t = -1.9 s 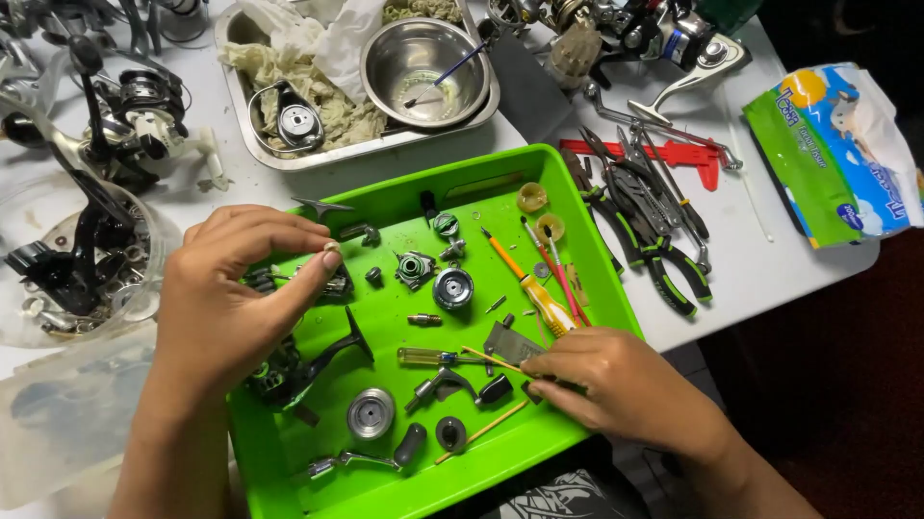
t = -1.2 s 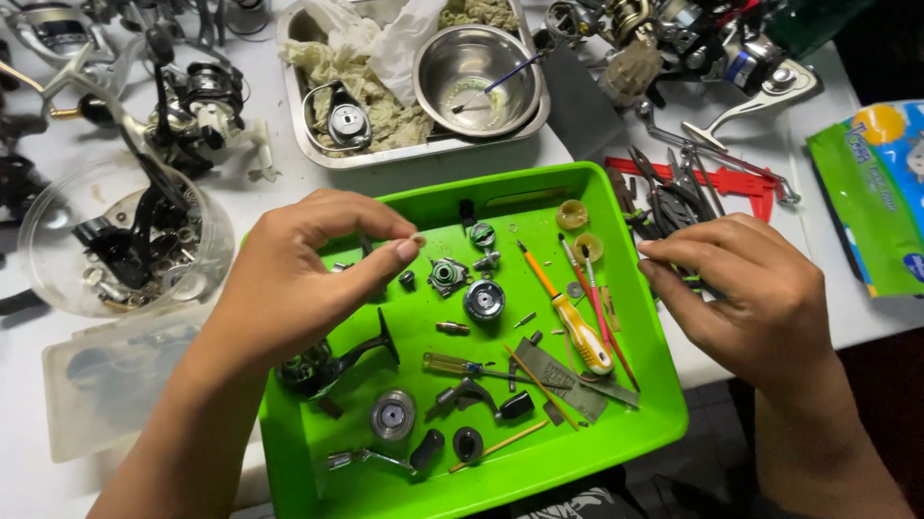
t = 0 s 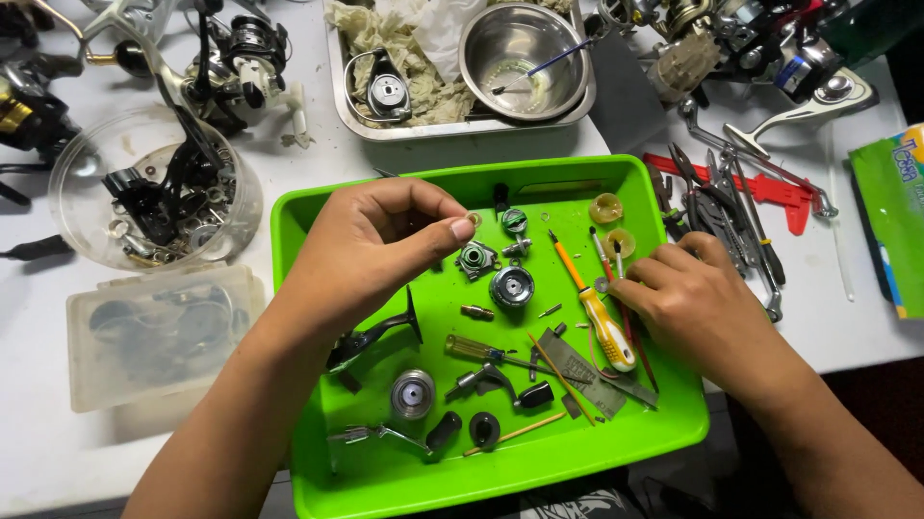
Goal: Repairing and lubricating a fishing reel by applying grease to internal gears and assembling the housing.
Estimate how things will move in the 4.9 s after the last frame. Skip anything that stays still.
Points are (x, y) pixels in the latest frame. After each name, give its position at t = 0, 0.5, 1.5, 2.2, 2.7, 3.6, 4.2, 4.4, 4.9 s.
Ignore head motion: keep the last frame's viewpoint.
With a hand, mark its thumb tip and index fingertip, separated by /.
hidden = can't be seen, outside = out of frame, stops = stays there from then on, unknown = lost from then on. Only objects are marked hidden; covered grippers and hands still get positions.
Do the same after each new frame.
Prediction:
small brass bushing ring: (474, 221) (427, 237) (451, 220) (473, 246) (502, 191) (476, 200) hidden hidden hidden
black reel body housing with foot and shaft: (394, 248) (394, 248) (396, 250) (417, 256) (485, 205) (471, 198) (468, 205) (467, 206) (468, 196)
left hand: (471, 226)/(466, 231) (422, 243)/(419, 244) (365, 269)/(380, 239) (389, 274)/(385, 227) (470, 220)/(432, 163) (461, 220)/(453, 161) (465, 233)/(455, 174) (465, 234)/(454, 178) (463, 223)/(445, 171)
right hand: (638, 298)/(621, 293) (465, 256)/(470, 232) (455, 217)/(458, 216) (477, 241)/(483, 246) (507, 191)/(505, 190) (483, 201)/(487, 204) (473, 206)/(476, 201) (472, 203)/(479, 198) (489, 210)/(477, 191)

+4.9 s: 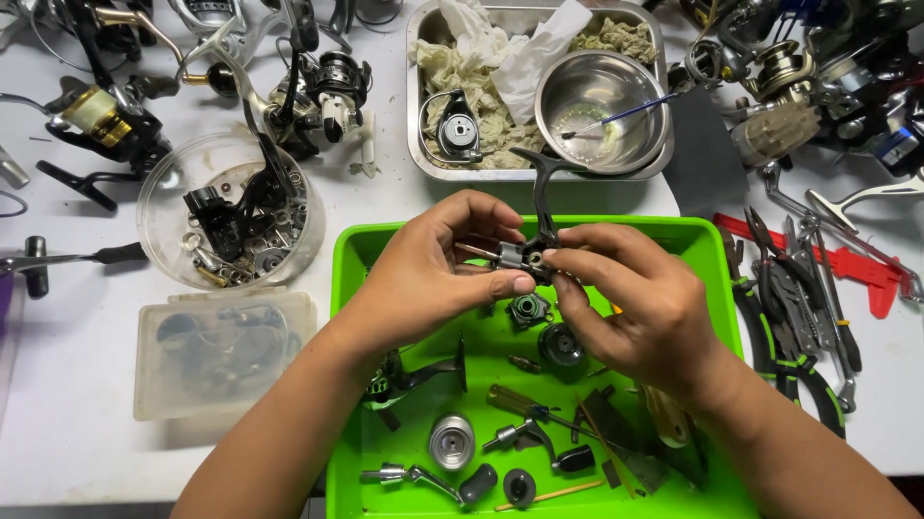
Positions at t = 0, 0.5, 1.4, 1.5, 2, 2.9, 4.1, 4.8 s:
left hand: (531, 288)/(517, 231) (532, 292)/(518, 237) (530, 298)/(519, 241) (533, 299)/(522, 249) (534, 303)/(520, 251) (530, 297)/(515, 250) (530, 297)/(514, 255) (532, 301)/(515, 259)
right hand: (559, 276)/(550, 256) (549, 289)/(538, 263) (551, 289)/(548, 274) (546, 294)/(550, 277) (545, 293)/(550, 280) (543, 290)/(549, 274) (539, 288)/(547, 282) (540, 290)/(550, 284)

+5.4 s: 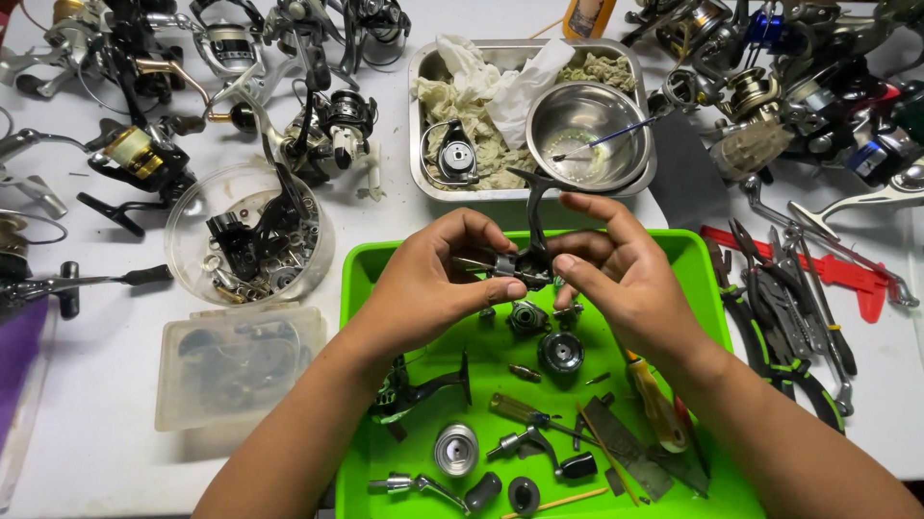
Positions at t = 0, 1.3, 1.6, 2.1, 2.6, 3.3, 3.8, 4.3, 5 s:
black reel body housing with foot and shaft: (530, 264) (550, 283) (546, 288) (543, 295) (541, 289) (535, 263) (525, 250) (520, 259) (525, 253)
left hand: (525, 291)/(504, 254) (495, 255)/(491, 234) (502, 263)/(496, 239) (505, 269)/(499, 245) (503, 253)/(504, 234) (511, 262)/(526, 237) (513, 269)/(508, 242) (520, 292)/(509, 256) (512, 272)/(507, 220)
right hand: (560, 262)/(566, 199) (562, 255)/(602, 164) (560, 260)/(599, 167) (556, 271)/(602, 170) (560, 270)/(609, 169) (574, 250)/(631, 157) (528, 276)/(537, 263) (525, 274)/(539, 269) (531, 268)/(552, 258)

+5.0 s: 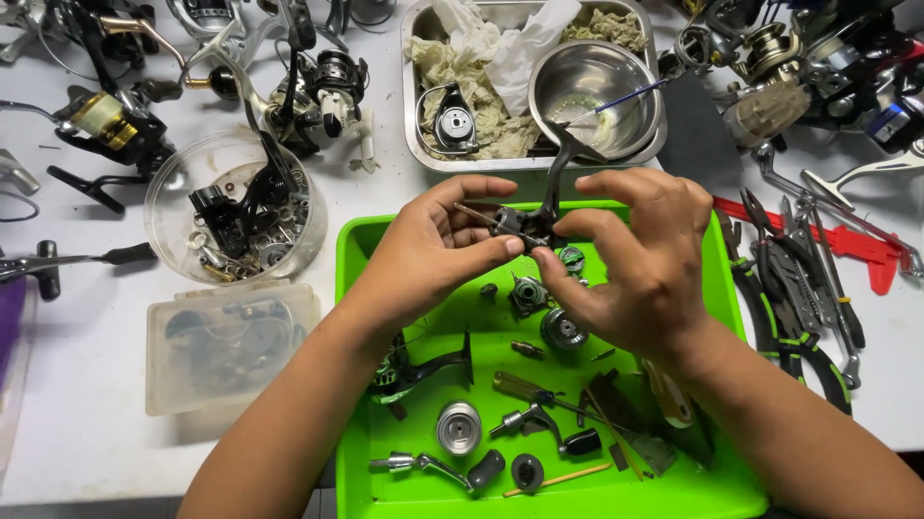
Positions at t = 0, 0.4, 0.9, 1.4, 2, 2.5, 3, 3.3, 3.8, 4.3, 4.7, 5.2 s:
black reel body housing with foot and shaft: (534, 226) (537, 220) (544, 223) (545, 225) (519, 209) (480, 184) (483, 187) (499, 205) (506, 221) stops
thin wooden stick: (612, 432) (612, 432) (612, 432) (612, 432) (612, 432) (612, 432) (647, 411) (675, 393) (614, 219) (606, 226) (597, 242) (599, 258)
left hand: (521, 247)/(515, 191) (520, 242)/(514, 172) (517, 235)/(514, 166) (526, 250)/(515, 163) (509, 229)/(508, 169) (470, 197)/(472, 136) (485, 212)/(482, 135) (503, 229)/(498, 145) (511, 241)/(509, 166) (514, 244)/(514, 170) (516, 247)/(514, 172) (517, 252)/(517, 174)
right hand: (541, 242)/(564, 231) (552, 247)/(583, 204) (554, 248)/(563, 196) (555, 249)/(569, 196) (549, 240)/(563, 167) (611, 306)/(612, 286) (596, 396)/(593, 397) (633, 373)/(613, 342) (534, 227)/(532, 218) (532, 229)/(534, 220) (531, 235)/(532, 229) (536, 244)/(533, 241)

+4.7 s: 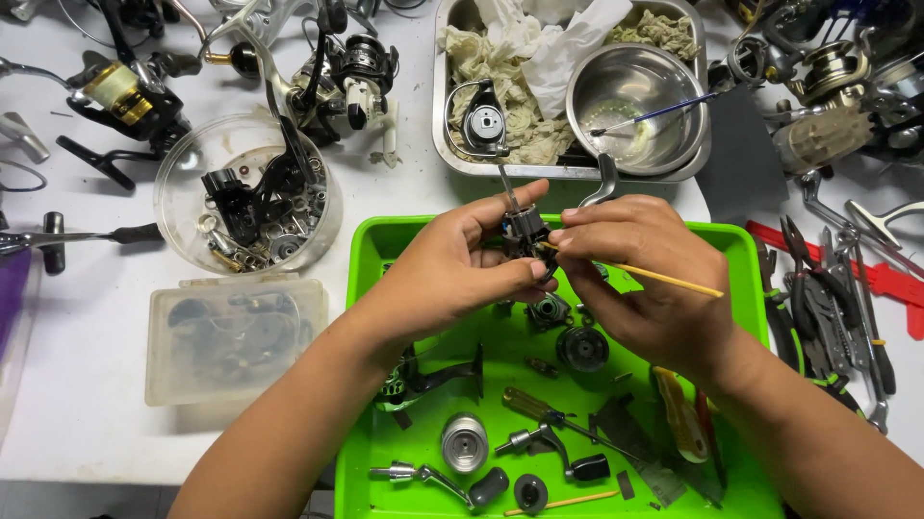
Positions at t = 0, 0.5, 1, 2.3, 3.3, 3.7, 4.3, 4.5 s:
thin wooden stick: (631, 270) (633, 286) (634, 284) (632, 291) (655, 282) (625, 298) (620, 312) (613, 324)
right hand: (562, 258)/(565, 254) (566, 269)/(564, 267) (567, 271)/(566, 269) (569, 273)/(568, 269) (580, 273)/(582, 265) (570, 271)/(569, 271) (570, 277)/(562, 273) (568, 291)/(562, 280)

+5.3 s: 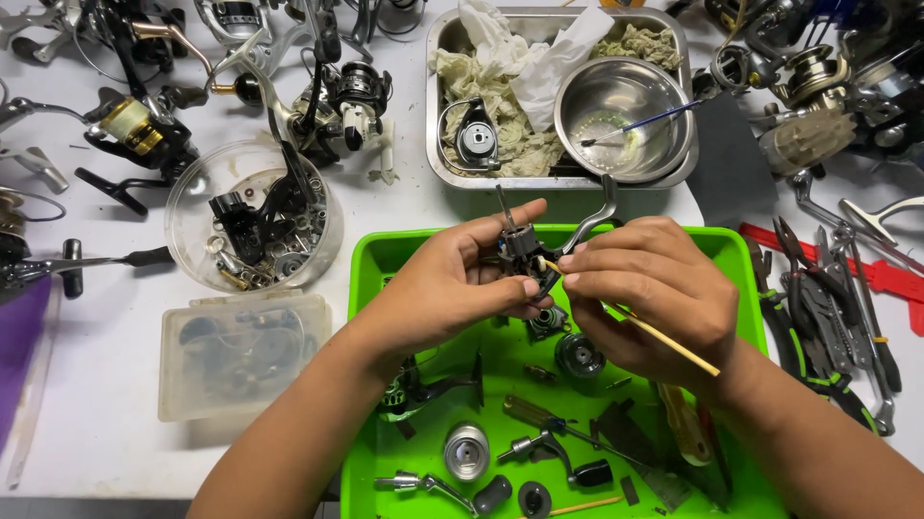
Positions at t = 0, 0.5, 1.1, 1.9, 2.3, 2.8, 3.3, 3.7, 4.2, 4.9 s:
thin wooden stick: (631, 317) (626, 330) (620, 317) (621, 319) (624, 316) (625, 318) (609, 315) (615, 303) stops

